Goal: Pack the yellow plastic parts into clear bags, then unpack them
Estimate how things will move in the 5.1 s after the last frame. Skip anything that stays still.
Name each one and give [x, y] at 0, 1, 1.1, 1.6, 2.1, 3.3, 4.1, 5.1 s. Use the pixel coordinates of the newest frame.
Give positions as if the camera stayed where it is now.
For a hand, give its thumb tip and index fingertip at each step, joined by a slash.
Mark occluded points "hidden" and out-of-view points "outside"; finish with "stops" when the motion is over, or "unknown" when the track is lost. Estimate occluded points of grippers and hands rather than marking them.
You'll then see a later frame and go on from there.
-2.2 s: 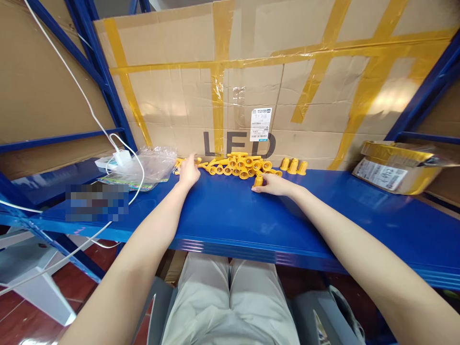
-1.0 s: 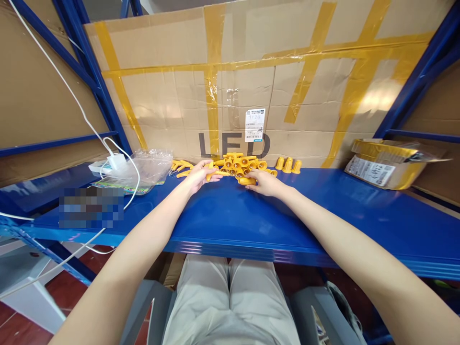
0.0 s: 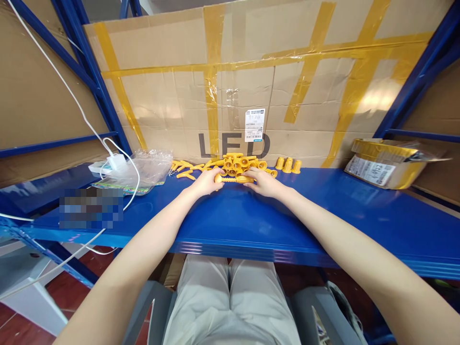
yellow plastic corkscrew sleeve: [244, 179] [241, 180] [242, 178] [240, 177] [240, 177] [242, 179] [262, 145] hidden
yellow T-handle corkscrew: [223, 179] [221, 178] [221, 177] [221, 178] [222, 177] [223, 178] [243, 142] hidden
left hand: [224, 185]/[226, 175] [218, 184]/[220, 179] [218, 184]/[220, 178] [223, 183]/[220, 177] [224, 182]/[220, 177] [226, 183]/[221, 177] [220, 173]/[219, 161] [220, 177]/[222, 175]
right hand: [244, 184]/[239, 178] [242, 176]/[243, 182] [243, 173]/[245, 183] [243, 171]/[247, 176] [241, 176]/[246, 176] [243, 174]/[243, 178] [257, 149]/[262, 145] [271, 150]/[271, 142]

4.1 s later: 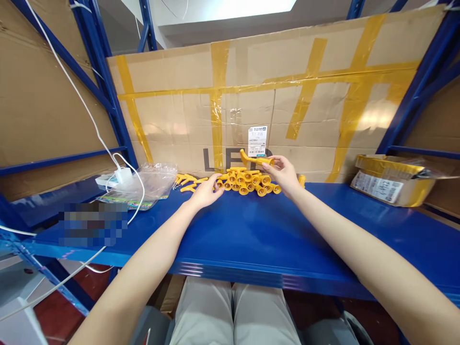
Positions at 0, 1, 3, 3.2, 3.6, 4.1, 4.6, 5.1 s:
yellow plastic corkscrew sleeve: hidden hidden [289, 187] [277, 189] [247, 192] [243, 193] stops
yellow T-handle corkscrew: [189, 189] [189, 189] [215, 199] [218, 199] [222, 195] stops
left hand: [224, 188]/[223, 175] [224, 191]/[226, 189] [211, 201]/[212, 198] [216, 201]/[216, 199] [221, 198]/[220, 194] [225, 198]/[223, 195] [222, 200]/[221, 195] [222, 197]/[221, 193]
right hand: [261, 164]/[266, 161] [275, 165]/[274, 157] [289, 193]/[289, 188] unknown

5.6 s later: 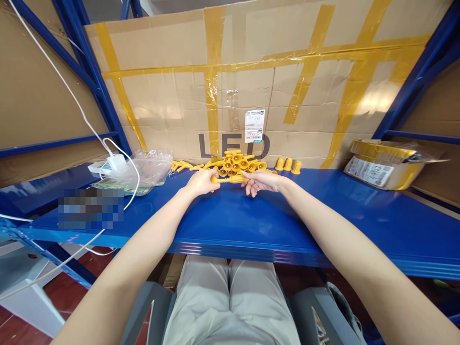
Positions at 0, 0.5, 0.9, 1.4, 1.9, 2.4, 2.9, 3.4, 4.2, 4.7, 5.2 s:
yellow plastic corkscrew sleeve: [238, 179] [237, 178] [237, 179] [237, 179] [237, 179] [237, 179] [244, 166] [253, 145] hidden hidden hidden
yellow T-handle corkscrew: [219, 179] [219, 179] [219, 179] [219, 179] [219, 179] [219, 179] [224, 169] [242, 141] hidden hidden hidden
left hand: [217, 184]/[217, 180] [218, 184]/[217, 180] [222, 185]/[217, 179] [224, 184]/[217, 178] [225, 184]/[217, 178] [224, 185]/[217, 179] [221, 177]/[216, 158] [220, 179]/[220, 170] [221, 181]/[222, 178] [220, 181]/[221, 182] [220, 182]/[221, 182]
right hand: [240, 173]/[243, 186] [238, 176]/[241, 182] [239, 175]/[244, 185] [238, 174]/[243, 185] [239, 177]/[241, 181] [240, 178]/[240, 181] [247, 164]/[251, 162] [249, 151]/[249, 142] [278, 160]/[274, 151] [279, 167]/[279, 161] [280, 173]/[280, 164]

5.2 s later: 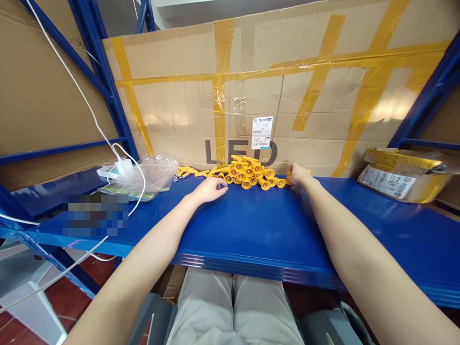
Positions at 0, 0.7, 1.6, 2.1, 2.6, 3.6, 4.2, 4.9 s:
yellow plastic corkscrew sleeve: [290, 177] hidden [253, 180] [251, 183] [251, 183] [251, 183] [251, 190] [251, 189]
yellow T-handle corkscrew: hidden [189, 172] [188, 171] [187, 171] [197, 164] [214, 191] [220, 193] [220, 193]
left hand: [226, 189]/[227, 190] [226, 189]/[226, 190] [203, 177]/[202, 168] [190, 182]/[191, 175] [200, 164]/[196, 161] [210, 198]/[213, 187] [214, 197]/[218, 192] [216, 195]/[218, 191]

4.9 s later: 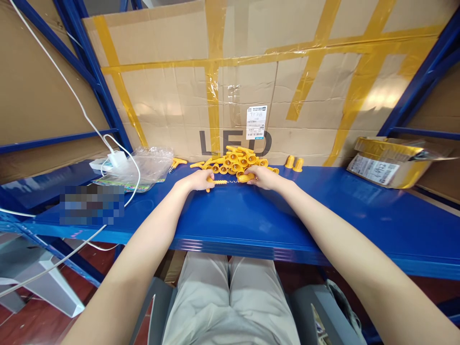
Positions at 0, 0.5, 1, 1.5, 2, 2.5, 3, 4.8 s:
yellow T-handle corkscrew: [215, 182] [215, 181] [221, 178] [222, 177] [223, 177] [222, 177] [222, 176] hidden
left hand: [211, 185]/[214, 181] [210, 185]/[213, 181] [221, 181]/[221, 183] [221, 181]/[220, 182] [222, 181]/[221, 182] [223, 182]/[221, 180] [227, 181]/[219, 178] [224, 178]/[225, 173]
right hand: [248, 183]/[243, 176] [251, 183]/[245, 177] [243, 180]/[238, 175] [245, 180]/[242, 169] [243, 168]/[249, 183] [243, 167]/[246, 184] [243, 177]/[244, 175] [270, 148]/[259, 136]

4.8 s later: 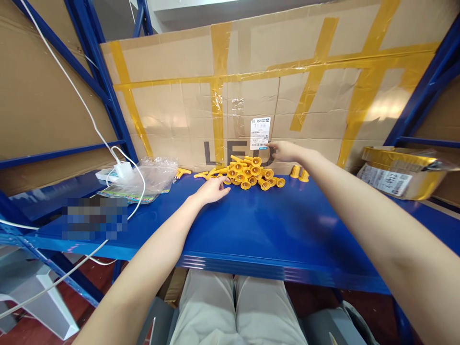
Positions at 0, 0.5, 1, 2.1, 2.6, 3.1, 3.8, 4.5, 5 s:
yellow plastic corkscrew sleeve: [304, 175] [303, 179] [302, 181] [292, 181] [285, 181] [293, 173] stops

